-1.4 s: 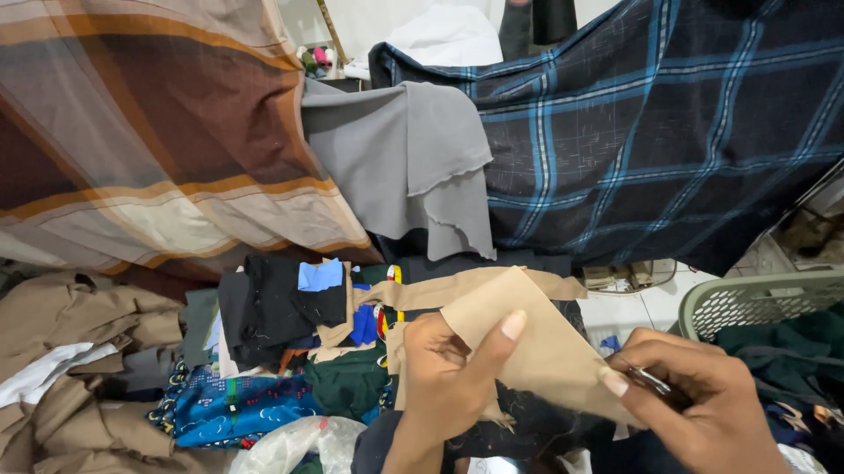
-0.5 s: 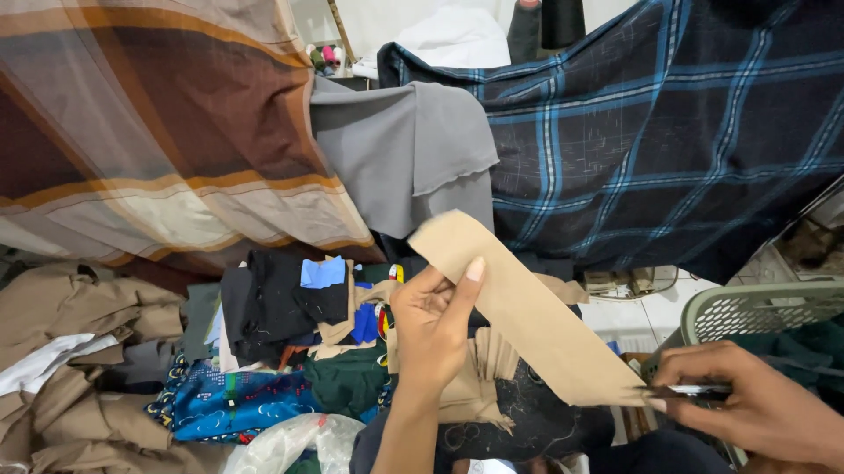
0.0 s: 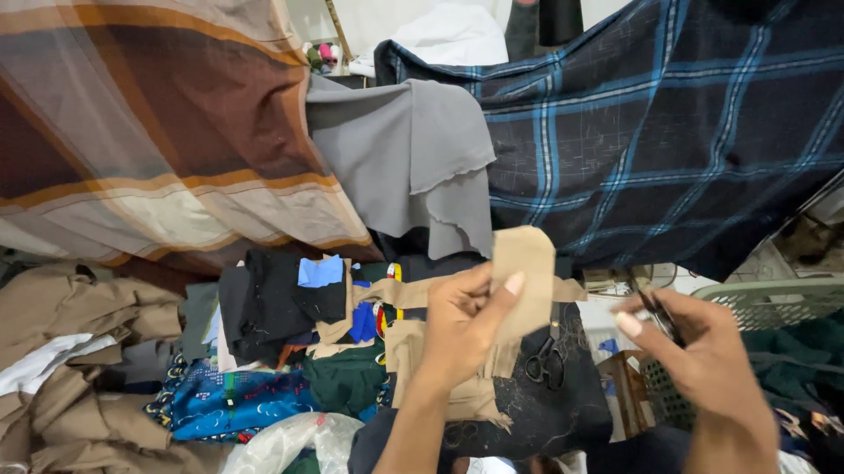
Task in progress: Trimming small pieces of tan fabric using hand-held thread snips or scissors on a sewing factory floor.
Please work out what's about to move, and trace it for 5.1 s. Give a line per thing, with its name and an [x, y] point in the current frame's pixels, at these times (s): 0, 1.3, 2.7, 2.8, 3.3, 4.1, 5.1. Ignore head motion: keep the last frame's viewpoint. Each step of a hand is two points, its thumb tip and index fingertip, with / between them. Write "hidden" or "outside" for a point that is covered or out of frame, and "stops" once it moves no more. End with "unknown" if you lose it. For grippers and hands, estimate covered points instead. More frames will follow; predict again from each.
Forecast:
tan fabric strip: [524, 283] [539, 329] [522, 328] [522, 327] [526, 329] [526, 330] [517, 326]
black thread snips: [655, 311] [615, 316] [609, 327] [609, 330] [613, 326] [606, 328] [621, 326]
left hand: [515, 291]/[524, 265] [552, 328]/[552, 321] [545, 344]/[535, 330] [545, 344]/[529, 331] [545, 346]/[544, 323] [549, 349]/[536, 335] [539, 338]/[520, 352]
right hand: [623, 326]/[618, 312] [582, 322]/[574, 315] [583, 335]/[569, 324] [577, 334]/[570, 343] [585, 330]/[579, 341] [583, 335]/[571, 334] [593, 331]/[585, 320]

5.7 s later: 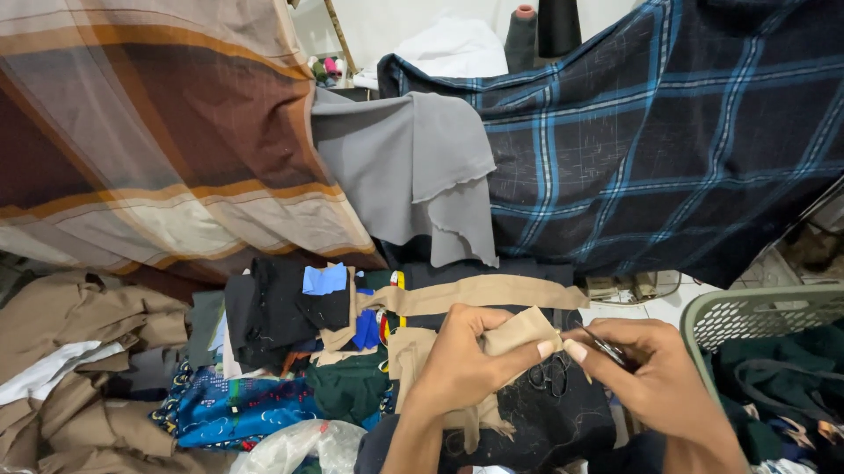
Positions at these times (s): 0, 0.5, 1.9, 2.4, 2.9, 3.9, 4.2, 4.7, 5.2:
black thread snips: [608, 349] [603, 344] [601, 335] [618, 330] [594, 341] [625, 319] [620, 332] [603, 350] [608, 336]
left hand: [542, 349]/[519, 365] [547, 356]/[519, 372] [540, 341]/[513, 364] [540, 339]/[523, 357] [547, 354]/[519, 373] [535, 339]/[531, 348] [534, 340]/[530, 347] [529, 331]/[528, 326] [533, 335]/[533, 331]
right hand: [575, 352]/[565, 348] [572, 344]/[564, 347] [569, 341]/[559, 328] [577, 343]/[579, 339] [570, 346]/[560, 344] [601, 331]/[596, 321] [591, 340]/[582, 321] [569, 349]/[569, 359] [582, 346]/[568, 327]

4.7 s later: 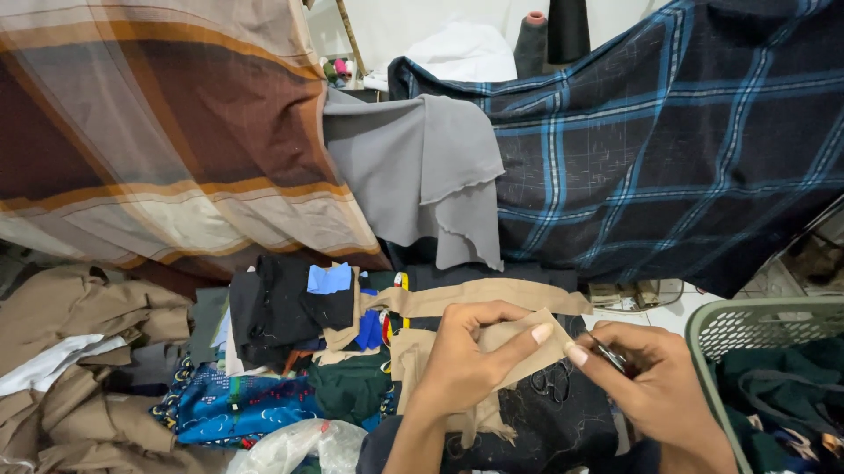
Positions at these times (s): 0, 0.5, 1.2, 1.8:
left hand: [539, 336]/[537, 331] [543, 340]/[542, 335] [552, 354]/[556, 343] [552, 347]/[555, 337]
right hand: [576, 355]/[576, 365] [589, 352]/[576, 333] [582, 347]/[574, 337] [586, 342]/[583, 331]

